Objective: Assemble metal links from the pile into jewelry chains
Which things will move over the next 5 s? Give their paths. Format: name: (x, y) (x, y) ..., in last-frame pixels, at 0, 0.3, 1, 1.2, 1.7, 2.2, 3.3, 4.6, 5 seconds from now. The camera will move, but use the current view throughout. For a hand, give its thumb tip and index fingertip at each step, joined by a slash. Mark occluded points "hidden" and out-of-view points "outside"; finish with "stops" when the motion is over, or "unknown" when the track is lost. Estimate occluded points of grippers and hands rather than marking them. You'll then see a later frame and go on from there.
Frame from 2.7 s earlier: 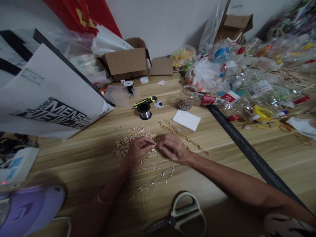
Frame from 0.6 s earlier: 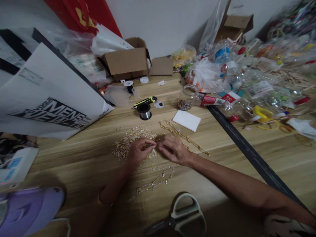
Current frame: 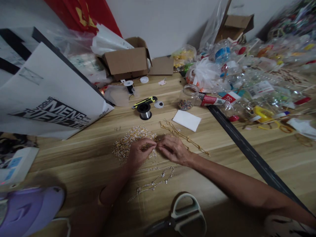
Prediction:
right hand: (160, 149)/(159, 149) (160, 149)/(159, 149) (160, 149)/(159, 150) (160, 149)/(159, 149) (159, 148)/(158, 149) (158, 148)/(157, 149) (157, 149)/(157, 150) (157, 154)/(157, 151) (157, 152)/(156, 150)

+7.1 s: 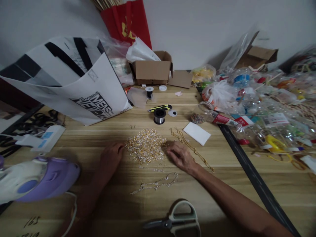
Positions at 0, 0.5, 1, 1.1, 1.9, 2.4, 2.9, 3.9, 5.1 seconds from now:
left hand: (122, 147)/(124, 147) (126, 145)/(127, 145) (164, 146)/(163, 146) (165, 146)/(164, 146) (166, 152)/(165, 149) (165, 152)/(165, 148) (165, 152)/(165, 149) (166, 151)/(165, 149) (167, 152)/(166, 152)

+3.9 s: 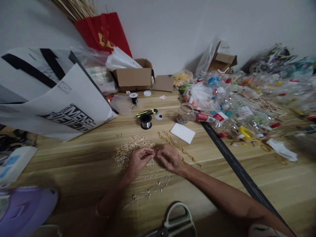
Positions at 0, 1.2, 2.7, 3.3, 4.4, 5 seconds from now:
short metal link chain piece: (156, 155) (156, 155) (165, 147) (165, 147) (153, 162) (152, 163)
left hand: (155, 156)/(154, 153) (156, 157)/(155, 157) (174, 168)/(177, 168) (179, 166)/(180, 165) (151, 161)/(152, 163) (150, 162)/(151, 164)
right hand: (159, 156)/(157, 157) (158, 157)/(157, 159) (164, 143)/(165, 146) (166, 143)/(166, 146) (157, 163)/(156, 164) (156, 164)/(155, 165)

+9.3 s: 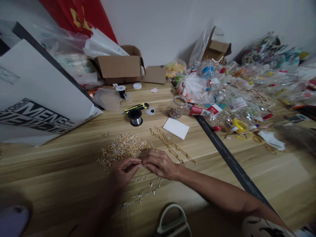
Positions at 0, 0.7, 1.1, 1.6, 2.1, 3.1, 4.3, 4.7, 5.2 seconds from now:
right hand: (144, 166)/(142, 166) (144, 165)/(143, 165) (144, 165)/(143, 165) (144, 164)/(144, 164) (145, 164)/(144, 163) (146, 165)/(145, 167) (147, 162)/(145, 163) stops

